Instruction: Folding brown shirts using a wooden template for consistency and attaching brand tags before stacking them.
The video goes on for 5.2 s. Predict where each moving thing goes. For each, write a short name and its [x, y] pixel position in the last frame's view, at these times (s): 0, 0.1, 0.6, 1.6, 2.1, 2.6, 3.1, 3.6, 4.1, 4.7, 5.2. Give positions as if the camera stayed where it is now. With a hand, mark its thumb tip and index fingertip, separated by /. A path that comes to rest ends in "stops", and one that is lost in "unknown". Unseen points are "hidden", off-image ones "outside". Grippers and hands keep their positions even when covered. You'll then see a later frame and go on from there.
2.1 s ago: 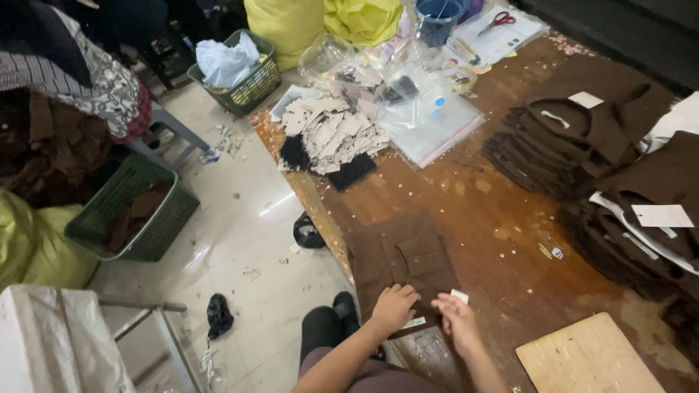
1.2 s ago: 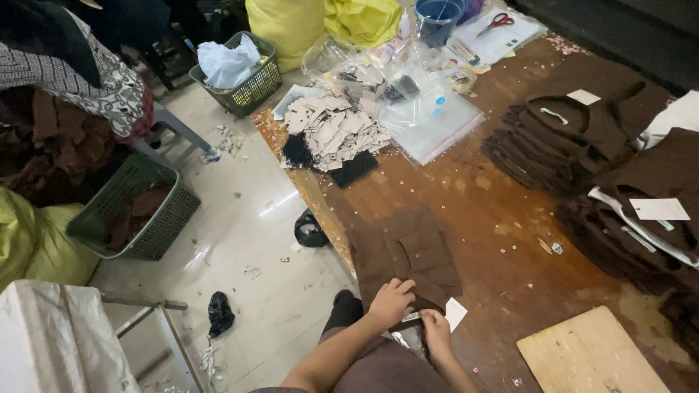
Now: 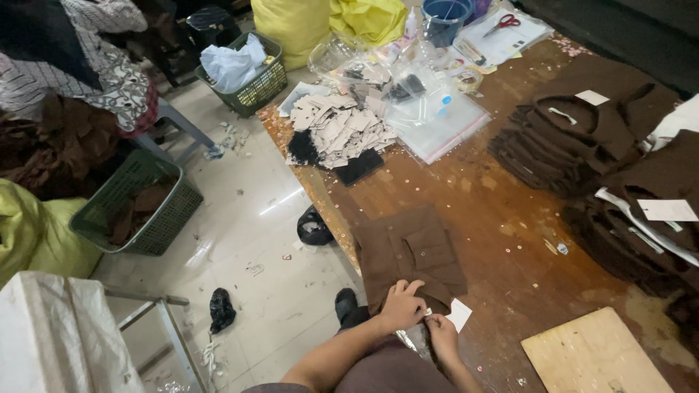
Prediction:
brown collared shirt: [407, 262] [410, 260] [406, 259] [403, 265] [399, 261] [399, 259] [403, 260] [400, 261] [398, 261] [383, 244] [383, 244]
white paper brand tag: [459, 314] [458, 317] [454, 324] hidden hidden [438, 338] [438, 342] [435, 338] [426, 335] [421, 326] [408, 298]
left hand: [424, 308]/[423, 313] [424, 308]/[427, 312] [422, 305]/[423, 308] [416, 280]/[415, 272] [426, 309]/[430, 279] [427, 310]/[436, 282] [427, 305]/[435, 281] [427, 305]/[435, 284] [434, 304]/[439, 296] [401, 307]/[403, 295] [382, 272]/[388, 262]
right hand: [428, 318]/[424, 322] [426, 315]/[427, 319] [424, 322]/[424, 315] [456, 330]/[453, 321] [445, 335]/[446, 334] [438, 314]/[437, 310] [434, 310]/[434, 309] [435, 309]/[434, 307] [439, 310]/[437, 306] [424, 334]/[439, 322] [408, 299]/[411, 295]

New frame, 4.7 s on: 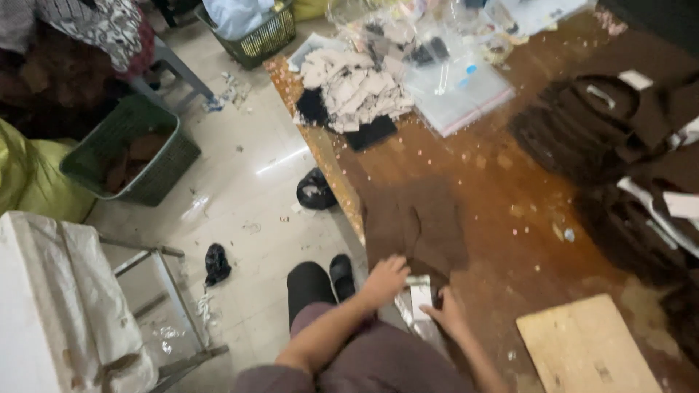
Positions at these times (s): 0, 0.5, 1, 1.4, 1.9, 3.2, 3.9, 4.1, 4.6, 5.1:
brown collared shirt: [414, 227] [414, 227] [402, 199] [408, 167] [421, 135] hidden hidden hidden hidden hidden
white paper brand tag: [421, 299] [411, 272] [413, 213] [412, 209] [408, 201] hidden hidden hidden hidden hidden
left hand: [404, 279]/[407, 268] [389, 244]/[395, 234] [370, 220]/[363, 209] [393, 206]/[366, 201] [402, 188]/[402, 178] [361, 197]/[361, 182] outside outside outside outside
right hand: [423, 306]/[439, 297] [412, 272]/[415, 268] [444, 230]/[459, 216] [448, 204]/[475, 214] [447, 205]/[453, 210] [366, 208]/[364, 188] outside outside outside outside

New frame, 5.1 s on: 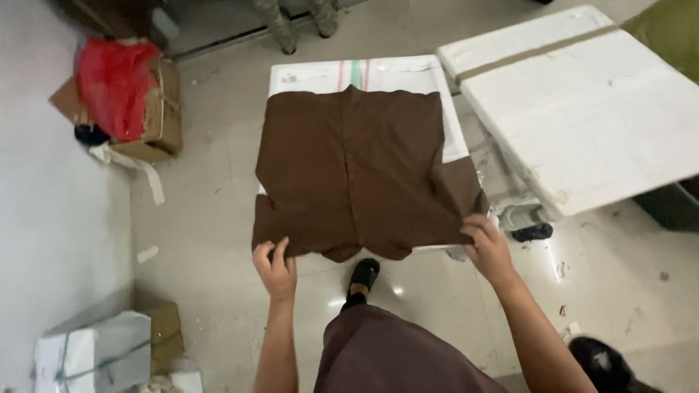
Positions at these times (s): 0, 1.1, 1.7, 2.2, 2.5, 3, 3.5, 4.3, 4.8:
brown collared shirt: [355, 175] outside outside outside outside outside outside outside outside
left hand: [282, 252]/[288, 239] outside outside outside outside outside outside outside outside
right hand: [467, 235]/[466, 225] outside outside outside outside outside outside outside outside

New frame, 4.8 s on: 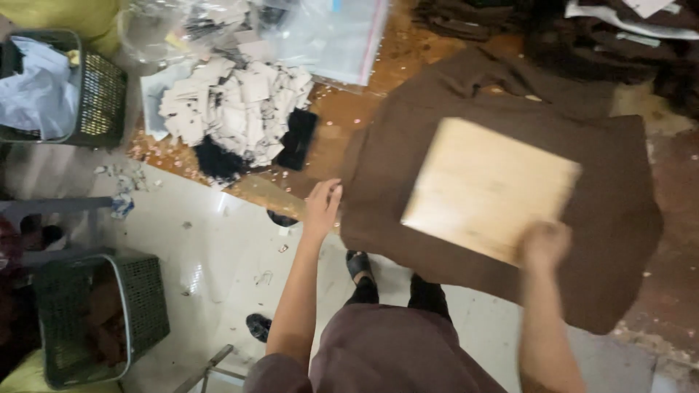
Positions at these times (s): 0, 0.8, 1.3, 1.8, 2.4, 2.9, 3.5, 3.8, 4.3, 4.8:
brown collared shirt: [524, 153] [524, 153] [503, 199] [513, 225] [520, 192] [512, 188] [524, 187] [526, 172] [525, 167] [508, 197]
wooden folding board: [490, 191] [393, 174] [377, 154] stops
left hand: [338, 187]/[339, 179] [331, 196]/[320, 179] [364, 258]/[359, 247] [369, 242]/[349, 219] [348, 219]/[336, 205] [403, 240]/[401, 224] [390, 203]/[390, 188] [400, 157]/[393, 156] [434, 79]/[423, 61] [396, 172]/[394, 168]
right hand: [556, 225]/[550, 222] [495, 269]/[509, 263] [521, 304]/[498, 288] [572, 330]/[571, 328] [578, 293]/[597, 289] [407, 247]/[418, 220] [600, 273]/[594, 251] [611, 220]/[625, 207] [601, 128]/[614, 118] [586, 252]/[587, 243]

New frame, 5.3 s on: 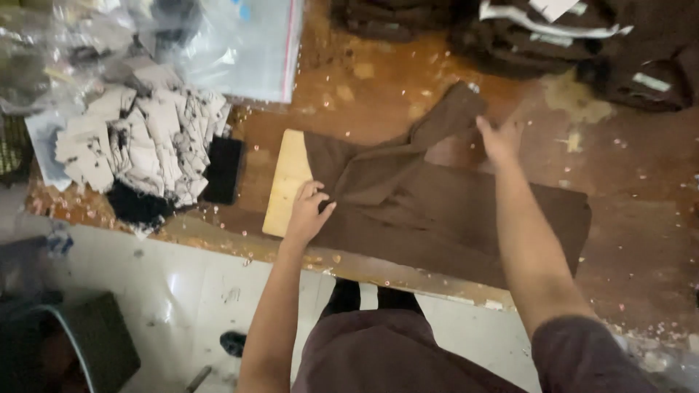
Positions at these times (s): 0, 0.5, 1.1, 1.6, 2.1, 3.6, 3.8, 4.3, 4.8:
brown collared shirt: [442, 213] [441, 227] [427, 249] [426, 251] [441, 230] [442, 232] [437, 242] [440, 249] [364, 232]
left hand: [333, 209]/[326, 203] [326, 213]/[327, 204] [336, 240]/[331, 218] [344, 248]/[341, 229] [411, 252]/[403, 235] [527, 298]/[509, 281] [472, 283]/[459, 281] [519, 312]/[499, 300] [374, 266]/[377, 256]
right hand: [472, 125]/[492, 129] [430, 261]/[443, 245] [374, 201]/[403, 175] [381, 221]/[389, 209] [518, 227]/[529, 208] [540, 212]/[533, 201] [519, 214]/[502, 208] [528, 255]/[509, 250] [366, 204]/[363, 199]

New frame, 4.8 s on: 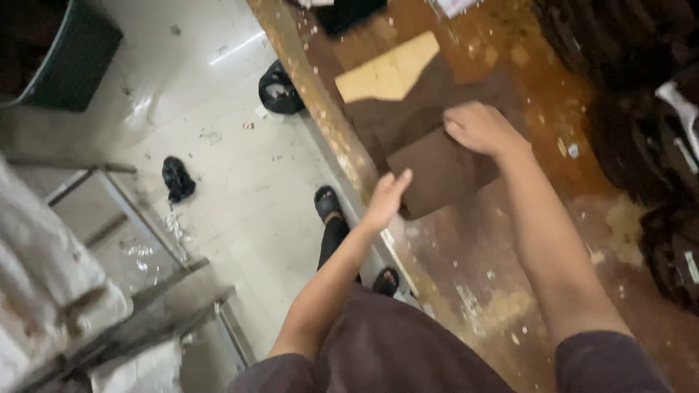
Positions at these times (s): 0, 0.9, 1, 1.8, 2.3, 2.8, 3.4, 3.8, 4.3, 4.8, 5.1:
brown collared shirt: [431, 142] [407, 107] [416, 99] [414, 144] [422, 140] [424, 136] [389, 41] [382, 38] [382, 50] [374, 39] [394, 68]
wooden folding board: [388, 72] [395, 44] [421, 91] [413, 208] [443, 218] [548, 223] [543, 219] stops
white paper brand tag: hidden hidden hidden hidden hidden hidden hidden hidden outside outside [404, 76]
left hand: [413, 172]/[413, 175] [353, 97]/[338, 92] [358, 121]/[348, 111] [370, 188]/[360, 179] [374, 183]/[365, 179] [374, 169]/[366, 167] [340, 68]/[331, 66] [366, 35]/[361, 34] [365, 42]/[361, 40] [349, 50]/[329, 29] [360, 99]/[347, 90]
right hand: [448, 128]/[445, 127] [448, 97]/[468, 89] [465, 89]/[486, 77] [456, 204]/[463, 208] [472, 246]/[475, 244] [496, 196]/[523, 185] [390, 55]/[408, 44] outside outside outside [422, 80]/[423, 75]

